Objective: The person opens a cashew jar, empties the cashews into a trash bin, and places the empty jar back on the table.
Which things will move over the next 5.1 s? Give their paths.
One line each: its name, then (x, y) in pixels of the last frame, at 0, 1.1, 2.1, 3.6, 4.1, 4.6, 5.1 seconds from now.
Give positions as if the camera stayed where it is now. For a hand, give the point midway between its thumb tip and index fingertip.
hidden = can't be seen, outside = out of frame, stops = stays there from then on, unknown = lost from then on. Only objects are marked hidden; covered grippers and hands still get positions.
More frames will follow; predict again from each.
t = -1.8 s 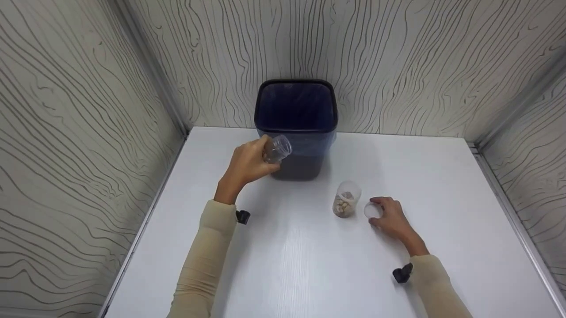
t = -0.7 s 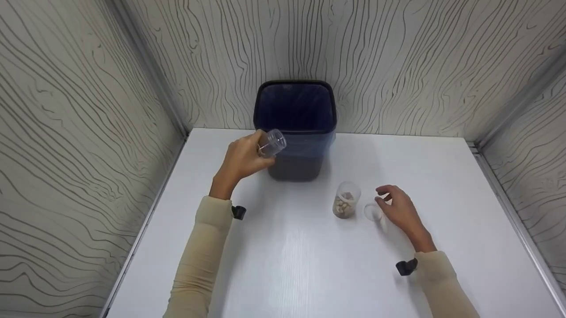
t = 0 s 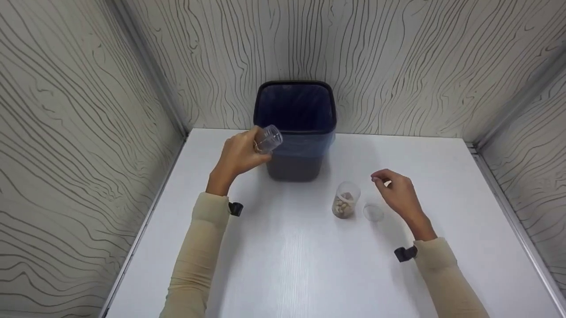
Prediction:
clear plastic cashew jar: (265, 140) (259, 134) (256, 127) (256, 120) (257, 119) (257, 115) (259, 110)
left hand: (272, 156) (266, 150) (263, 143) (262, 137) (263, 137) (263, 133) (264, 126)
right hand: (380, 185) (362, 141) (344, 117) (328, 108) unknown

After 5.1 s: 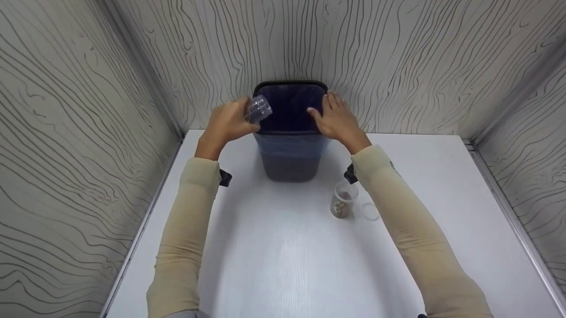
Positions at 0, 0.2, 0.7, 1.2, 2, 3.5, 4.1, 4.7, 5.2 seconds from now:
left hand: (260, 127) (261, 125) (259, 123) (255, 120) (256, 118) (252, 114) stops

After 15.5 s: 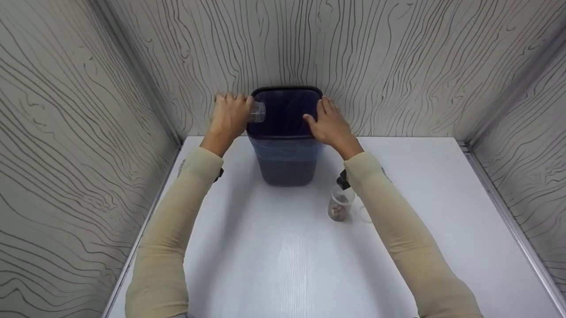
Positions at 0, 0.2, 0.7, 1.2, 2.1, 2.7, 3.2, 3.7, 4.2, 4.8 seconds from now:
clear plastic cashew jar: (252, 111) (251, 112) (250, 111) (248, 115) (246, 120) (243, 127) (239, 134) (242, 143) (245, 153) (252, 166)
left hand: (252, 115) (251, 115) (249, 119) (250, 124) (251, 129) (249, 136) (248, 146) (252, 151) (256, 160) (266, 173)

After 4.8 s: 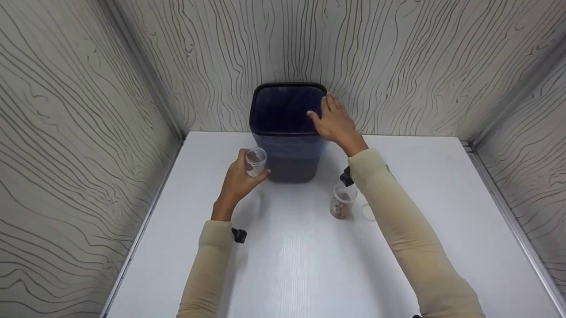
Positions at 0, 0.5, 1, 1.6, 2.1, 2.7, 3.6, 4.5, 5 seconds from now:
clear plastic cashew jar: (255, 163) (257, 171) (261, 177) (264, 184) (264, 188) stops
left hand: (269, 170) (274, 177) (277, 183) (280, 190) (280, 195) (280, 198) (277, 199) (277, 197) (278, 193)

